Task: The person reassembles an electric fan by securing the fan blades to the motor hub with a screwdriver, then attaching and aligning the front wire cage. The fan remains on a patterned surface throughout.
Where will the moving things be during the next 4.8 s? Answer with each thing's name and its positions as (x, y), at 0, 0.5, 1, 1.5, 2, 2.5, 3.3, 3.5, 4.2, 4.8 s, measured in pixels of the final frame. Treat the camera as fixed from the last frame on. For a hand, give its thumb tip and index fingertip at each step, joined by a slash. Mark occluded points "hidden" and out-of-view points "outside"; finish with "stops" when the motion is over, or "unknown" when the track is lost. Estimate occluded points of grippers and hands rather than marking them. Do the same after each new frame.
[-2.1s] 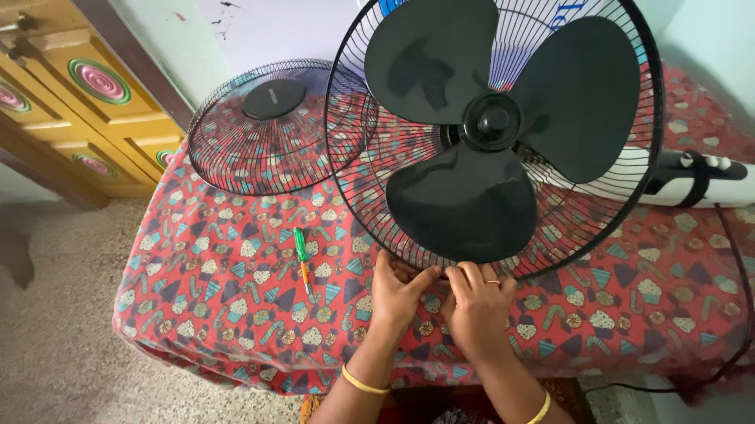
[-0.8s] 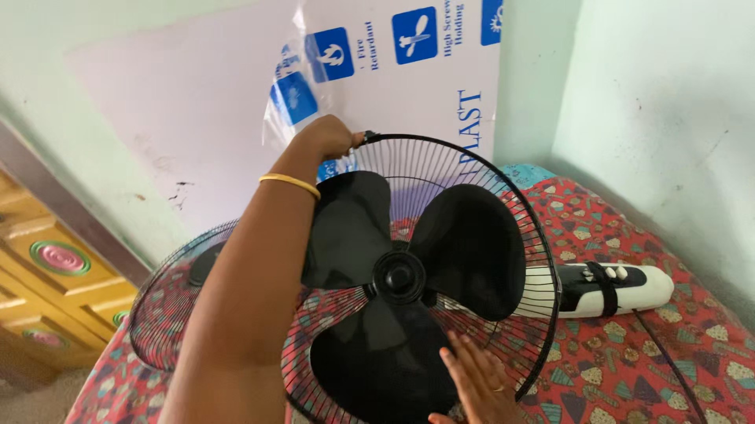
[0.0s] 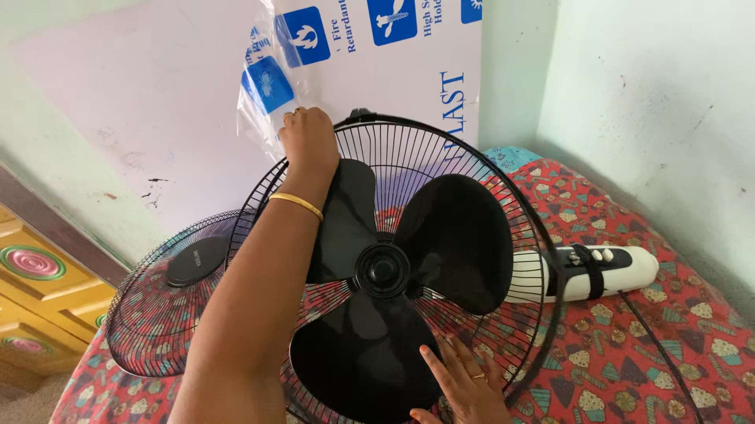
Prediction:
black plastic fan guard rim ring: (399, 273) (405, 276) (389, 278) (394, 269) (389, 249) (397, 248) (390, 263) (392, 264) (392, 266) (394, 260)
left hand: (323, 142)/(316, 127) (340, 113)/(325, 108) (157, 314)/(157, 321) (254, 342)/(234, 344) (227, 334)/(230, 334) (226, 332)/(211, 314) (226, 332)/(205, 308) (223, 331)/(201, 309) (229, 333)/(217, 309) (232, 332)/(217, 309)
right hand: (415, 408)/(430, 345) (416, 405)/(431, 343) (483, 355)/(530, 321) (535, 305)/(556, 313) (547, 301)/(564, 295) (561, 288)/(580, 282) (553, 297)/(570, 292) stops

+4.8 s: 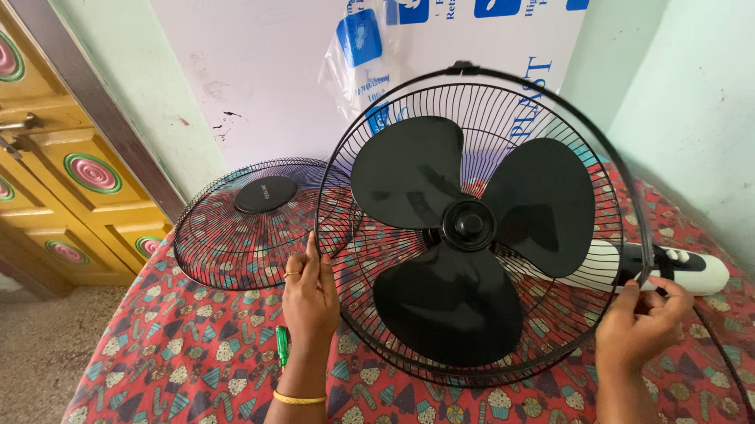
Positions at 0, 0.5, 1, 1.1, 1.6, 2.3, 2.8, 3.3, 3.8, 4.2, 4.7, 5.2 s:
black plastic fan guard rim ring: (484, 221) (480, 225) (478, 225) (478, 225) (481, 223) (485, 221) (485, 182) (432, 316) (449, 388) (468, 347) (495, 212) (488, 176)
left hand: (324, 258)/(311, 236) (323, 258)/(309, 236) (319, 260)/(305, 239) (318, 259)/(306, 238) (335, 239)/(300, 223) (406, 99)/(398, 82) (358, 31)/outside (288, 246)/(279, 225) (238, 417)/(247, 378) (250, 407)/(265, 384) (284, 200)/(276, 175) (301, 133)/(295, 121)
right hand: (634, 286)/(652, 286) (628, 283)/(651, 283) (627, 284)/(652, 284) (628, 283)/(653, 284) (635, 281)/(661, 283) (640, 282)/(658, 280) (653, 292)/(683, 287) (599, 309)/(590, 326) (631, 356)/(611, 352) (668, 367)/(648, 355) (683, 238)/(642, 243) (657, 162)/(686, 166)

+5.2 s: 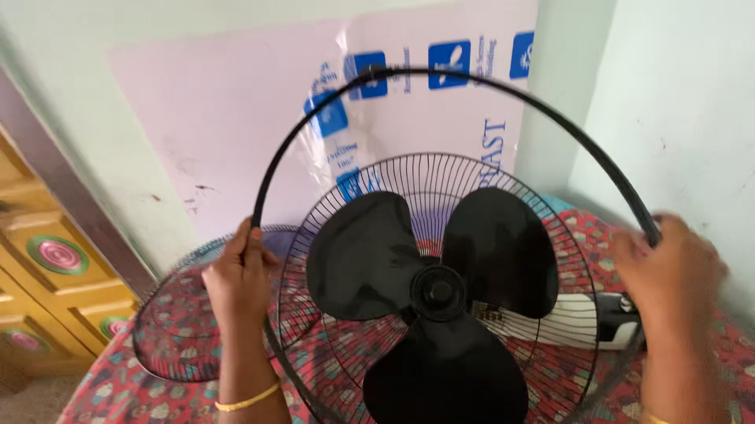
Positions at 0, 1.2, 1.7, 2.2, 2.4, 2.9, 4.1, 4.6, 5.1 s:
black plastic fan guard rim ring: (454, 259) (442, 297) (441, 302) (443, 299) (444, 300) (446, 294) (444, 299) stops
left hand: (258, 231)/(254, 217) (286, 238)/(281, 236) (288, 249)/(279, 244) (295, 256)/(286, 253) (296, 259)/(285, 254) (297, 253)/(285, 251) (298, 263)/(284, 259) (296, 262)/(284, 259) (289, 269)/(282, 263)
right hand: (623, 232)/(653, 234) (589, 228)/(593, 237) (589, 227)/(587, 233) (583, 234)/(585, 235) (585, 233)/(586, 237) (602, 227)/(597, 235) (591, 239)/(589, 242) stops

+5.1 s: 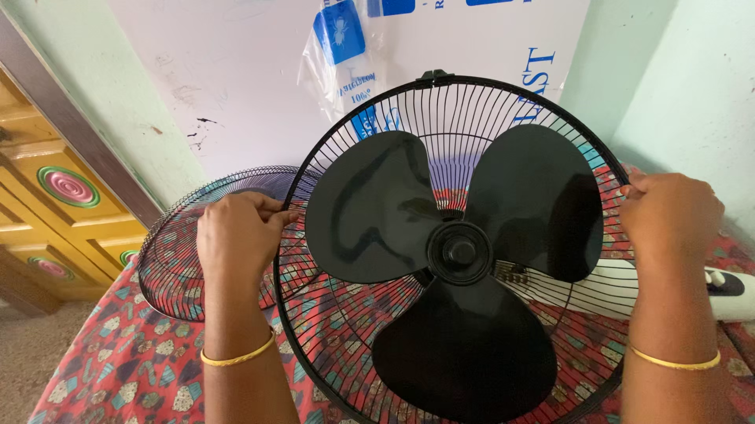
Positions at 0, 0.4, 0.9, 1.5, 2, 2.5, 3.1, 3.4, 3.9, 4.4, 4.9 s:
black plastic fan guard rim ring: (460, 253) (461, 251) (476, 238) (474, 233) (477, 234) (476, 231) (473, 232) (468, 235) stops
left hand: (285, 213)/(278, 206) (290, 215)/(276, 216) (280, 280)/(278, 290) (293, 298)/(284, 292) (292, 300)/(285, 290) (292, 298)/(281, 292) (380, 393)/(326, 371) (400, 416)/(346, 376) (395, 414)/(335, 377) (390, 417)/(332, 375) (388, 418)/(328, 377)
right hand: (637, 194)/(636, 190) (639, 189)/(634, 187) (621, 190)/(631, 188) (595, 219)/(620, 184) (613, 216)/(627, 190) (611, 212)/(633, 193) (612, 219)/(618, 196) (610, 220)/(625, 198) (614, 228)/(623, 198) stops

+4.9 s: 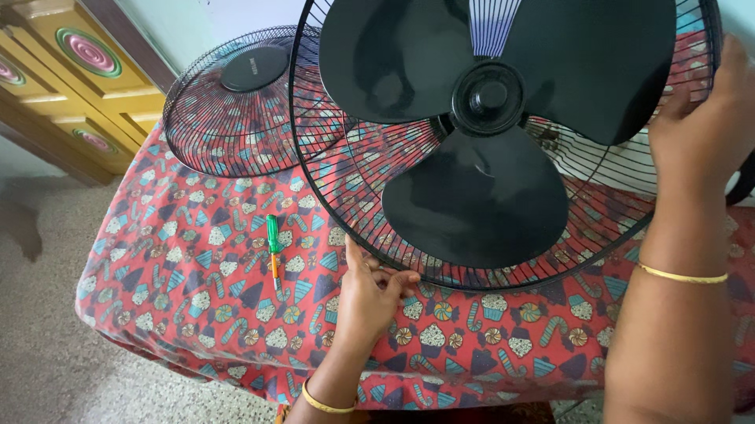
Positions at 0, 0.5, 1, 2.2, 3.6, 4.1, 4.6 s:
black plastic fan guard rim ring: (505, 97) (511, 95) (514, 84) (507, 112) (511, 117) (513, 113) (510, 119)
left hand: (400, 272)/(347, 234) (415, 275)/(339, 241) (405, 253)/(332, 228) (319, 80)/(284, 56) outside outside outside
right hand: (691, 103)/(721, 56) (698, 93)/(717, 62) (699, 87)/(737, 43) (678, 93)/(728, 60) (716, 83)/(752, 43) outside (729, 77)/outside

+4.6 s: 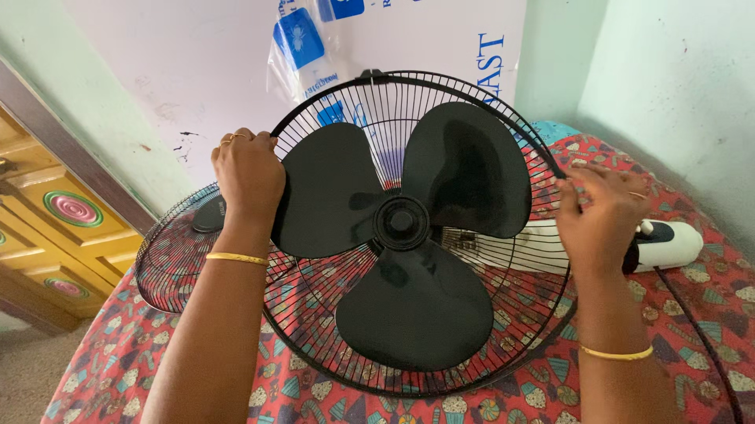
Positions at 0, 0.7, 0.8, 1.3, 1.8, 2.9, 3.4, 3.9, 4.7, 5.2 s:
black plastic fan guard rim ring: (419, 232) (415, 235) (415, 234) (415, 227) (413, 228) (402, 229) (399, 227) (405, 226) (407, 226) (414, 223)
left hand: (270, 138)/(267, 143) (267, 137)/(271, 137) (266, 139)/(270, 138) (267, 148)/(269, 122) (278, 146)/(281, 122) (359, 79)/(358, 72) (350, 81)/(351, 70) (319, 97)/(310, 107) (305, 97)/(301, 100) (241, 194)/(249, 199)
right hand: (559, 183)/(569, 173) (560, 170)/(561, 169) (562, 171)/(562, 165) (564, 160)/(565, 156) (552, 148)/(554, 162) (550, 150)/(551, 168) (549, 151)/(547, 170) (549, 160)/(550, 159) (547, 166)/(553, 154) (541, 168)/(550, 168)

